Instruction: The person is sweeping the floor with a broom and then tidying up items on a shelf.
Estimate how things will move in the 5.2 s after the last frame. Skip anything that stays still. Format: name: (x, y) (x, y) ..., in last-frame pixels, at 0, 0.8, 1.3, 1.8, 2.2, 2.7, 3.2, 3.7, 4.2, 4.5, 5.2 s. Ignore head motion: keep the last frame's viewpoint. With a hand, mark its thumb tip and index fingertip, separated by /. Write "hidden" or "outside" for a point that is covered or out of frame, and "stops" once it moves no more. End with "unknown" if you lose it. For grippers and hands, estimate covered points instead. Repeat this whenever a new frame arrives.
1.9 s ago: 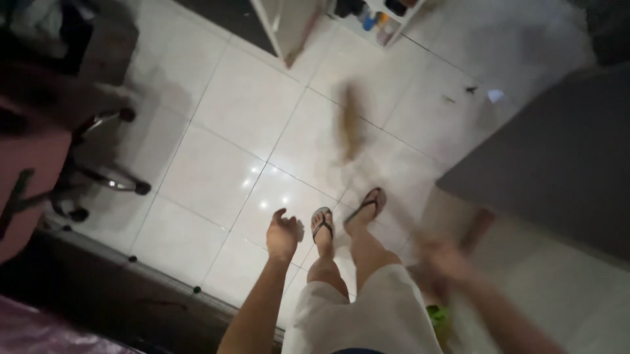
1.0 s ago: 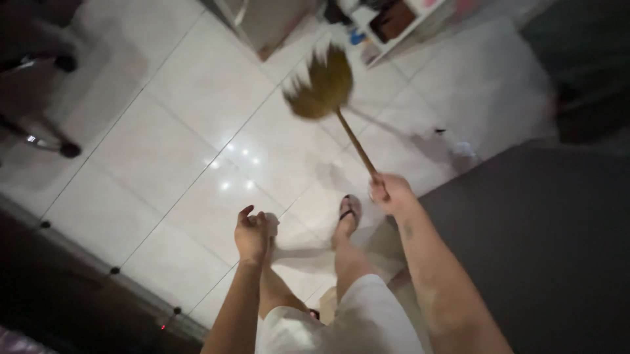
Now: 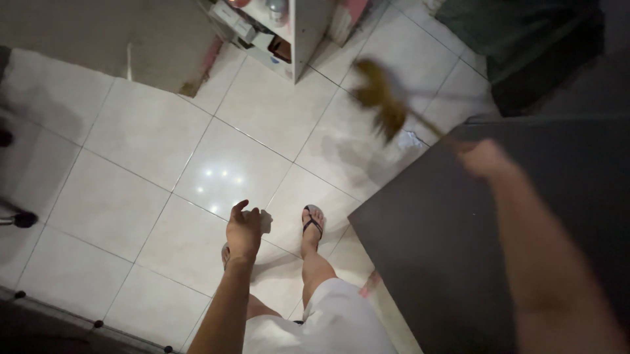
straw broom: (394, 104) (440, 80) (423, 144) (393, 149) (409, 97) (456, 97) (391, 58) (423, 122) (420, 105) stops
white cleaning wipe: (263, 221) (260, 231) (260, 227) (257, 235) (256, 234) (257, 241) (266, 225) (259, 202) (250, 170) (265, 158) outside
left hand: (257, 211)/(246, 203) (252, 218)/(241, 212) (252, 216)/(242, 209) (249, 230)/(245, 221) (250, 228)/(244, 218) (250, 230)/(240, 224) (258, 216)/(248, 207) (243, 194)/(235, 187) (249, 177)/(244, 160) (242, 147)/(237, 141) outside
right hand: (460, 158)/(466, 159) (518, 140)/(526, 140) (496, 165)/(505, 168) (507, 159)/(501, 153) (552, 147)/(542, 134) (575, 163)/(578, 152) (463, 115)/(474, 114) (552, 166)/(558, 149) (410, 169)/(407, 162) (282, 168)/(279, 151) outside

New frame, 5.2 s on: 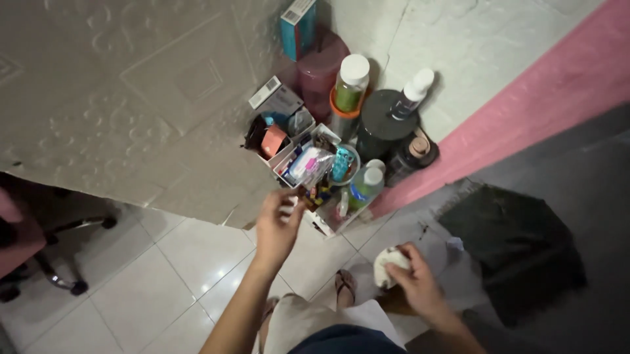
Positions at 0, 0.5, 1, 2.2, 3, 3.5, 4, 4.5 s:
white cleaning wipe: (390, 266) (416, 234) (418, 239) hidden hidden (319, 278) (351, 205) hidden
blue-label bottle of green liquid: (365, 187) (365, 187) (365, 187) (373, 214) (333, 268) (288, 259) (303, 254) (353, 218)
small pink bottle with clear top: (343, 206) (343, 206) (343, 206) (320, 236) (311, 278) (266, 280) (278, 274) (325, 236)
left hand: (301, 204)/(293, 193) (366, 89)/(350, 43) (370, 168)/(359, 136) (324, 241)/(314, 232) (333, 284)/(326, 251) (299, 277)/(279, 252) (314, 272)/(295, 245) (359, 236)/(342, 209)
right hand: (388, 264)/(390, 257) (418, 233)/(420, 225) (427, 233)/(423, 227) (366, 228)/(381, 207) (347, 282)/(332, 250) (337, 251)/(328, 245) (366, 221)/(353, 212) (386, 237)/(378, 232)

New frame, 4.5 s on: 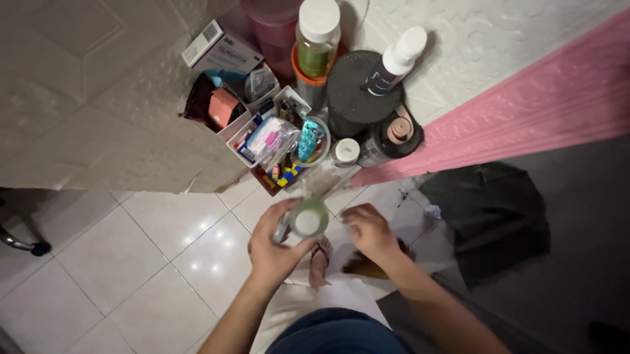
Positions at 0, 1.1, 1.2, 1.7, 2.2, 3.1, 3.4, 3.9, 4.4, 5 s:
white cleaning wipe: hidden (346, 205) (345, 207) (361, 226) (276, 251) (264, 234) (278, 251) (300, 270) hidden hidden
blue-label bottle of green liquid: (309, 218) (338, 176) stops
small pink bottle with clear top: (282, 228) (312, 192) (312, 192) (312, 197) stops
small white tube: hidden hidden hidden hidden hidden hidden hidden hidden (264, 226) (271, 242)
left hand: (318, 234)/(300, 202) (345, 211)/(309, 172) (345, 212)/(306, 172) (301, 236)/(268, 204) (261, 256)/(263, 242) (258, 238)/(251, 238) (253, 220)/(247, 212) (270, 202)/(271, 192) (256, 225)/(258, 219) (284, 181)/(271, 168)
right hand: (355, 223)/(346, 218) (353, 202)/(348, 189) (353, 203)/(348, 190) (365, 225)/(368, 218) (304, 251)/(299, 237) (265, 249)/(270, 222) (277, 256)/(279, 244) (296, 265)/(297, 259) (264, 229)/(273, 221) (271, 246)/(277, 240)

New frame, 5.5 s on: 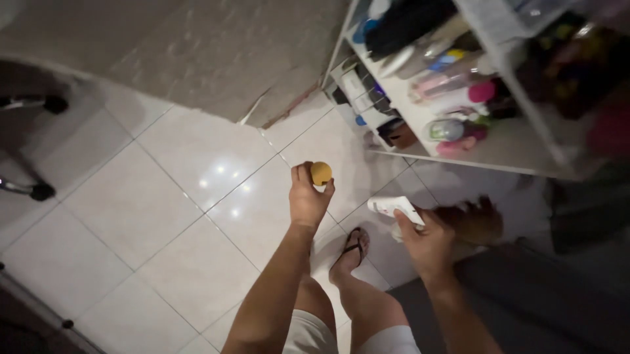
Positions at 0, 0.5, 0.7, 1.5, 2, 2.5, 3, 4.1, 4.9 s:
white cleaning wipe: (399, 231) (378, 192) (369, 142) (381, 158) (408, 118) hidden hidden (433, 148) (434, 133)
small white tube: (396, 208) (374, 166) (381, 124) (383, 118) (383, 118) (383, 118) hidden hidden hidden
gold-lidded jar: (320, 174) (307, 187) (304, 192) (329, 176) (330, 192) (341, 179) (427, 104) (416, 94) (416, 94)
small bottle with silver cap: (446, 130) (446, 130) (446, 130) (446, 130) (446, 130) (446, 130) (446, 130) (408, 134) (388, 133)
left hand: (331, 180)/(312, 163) (321, 194)/(301, 177) (316, 199)/(296, 183) (338, 183)/(319, 166) (341, 199)/(321, 182) (354, 186)/(333, 166) (429, 124)/(430, 90) (421, 146)/(414, 124) (401, 141)/(392, 118)
right hand: (398, 213)/(405, 204) (378, 171)/(388, 163) (381, 129)/(389, 122) (375, 155)/(393, 145) (390, 131)/(399, 111) (411, 129)/(415, 124) (409, 159)/(410, 147) (412, 173)/(413, 153) (414, 151)/(420, 143)

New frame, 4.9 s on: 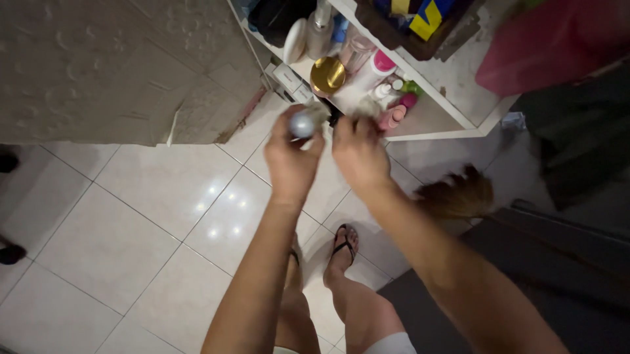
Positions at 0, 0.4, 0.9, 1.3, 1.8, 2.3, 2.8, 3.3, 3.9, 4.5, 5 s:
white cleaning wipe: (366, 111) (340, 146) (309, 189) (303, 161) (299, 146) (295, 132) (290, 118) (287, 54) (292, 207) (396, 263) (463, 204)
small bottle with silver cap: (305, 123) (376, 107) (375, 107) (375, 107) (375, 107) (375, 107) (375, 107) (375, 107) (375, 107) hidden hidden
flat white-capped bottle: (294, 41) (294, 41) (310, 28) (316, 23) (318, 21) (317, 19) (320, 21) (320, 21) hidden hidden hidden
left hand: (321, 128)/(304, 105) (373, 124)/(359, 90) (305, 46)/(267, 10) (304, 47)/(276, 7) (304, 45)/(279, 11) (307, 41)/(297, 28) (263, 33)/(243, 23) (228, 79)/(221, 67) (265, 223)/(259, 203) (236, 248)/(190, 173) unknown
right hand: (350, 136)/(355, 125) (350, 188)/(347, 178) (319, 189)/(315, 183) (312, 165)/(307, 155) (307, 114)/(316, 82) (313, 111)/(317, 77) (300, 123)/(297, 112) (275, 81)/(271, 77) (329, 193)/(332, 193) (488, 217)/(470, 224) (583, 80)/(541, 96)

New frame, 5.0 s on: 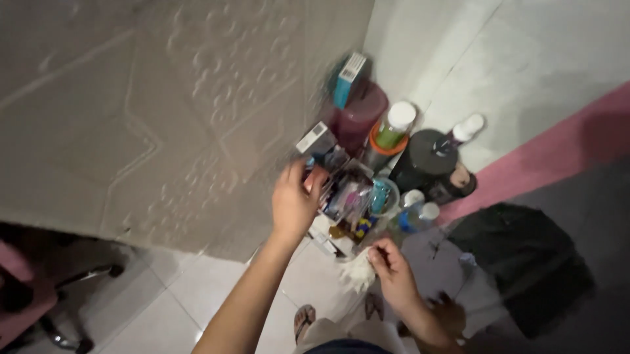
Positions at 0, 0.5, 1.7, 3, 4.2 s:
white cleaning wipe: (358, 271) (402, 234) (380, 76) (510, 152) outside
teal carton box: (349, 80) (328, 82) hidden (351, 76) hidden
left hand: (322, 176)/(307, 160) (338, 102)/(316, 85) (365, 167)/(356, 142) (359, 89)/(334, 72) outside
right hand: (372, 251)/(369, 253) (423, 207)/(415, 207) (380, 69)/(378, 62) (585, 95)/(557, 104) outside

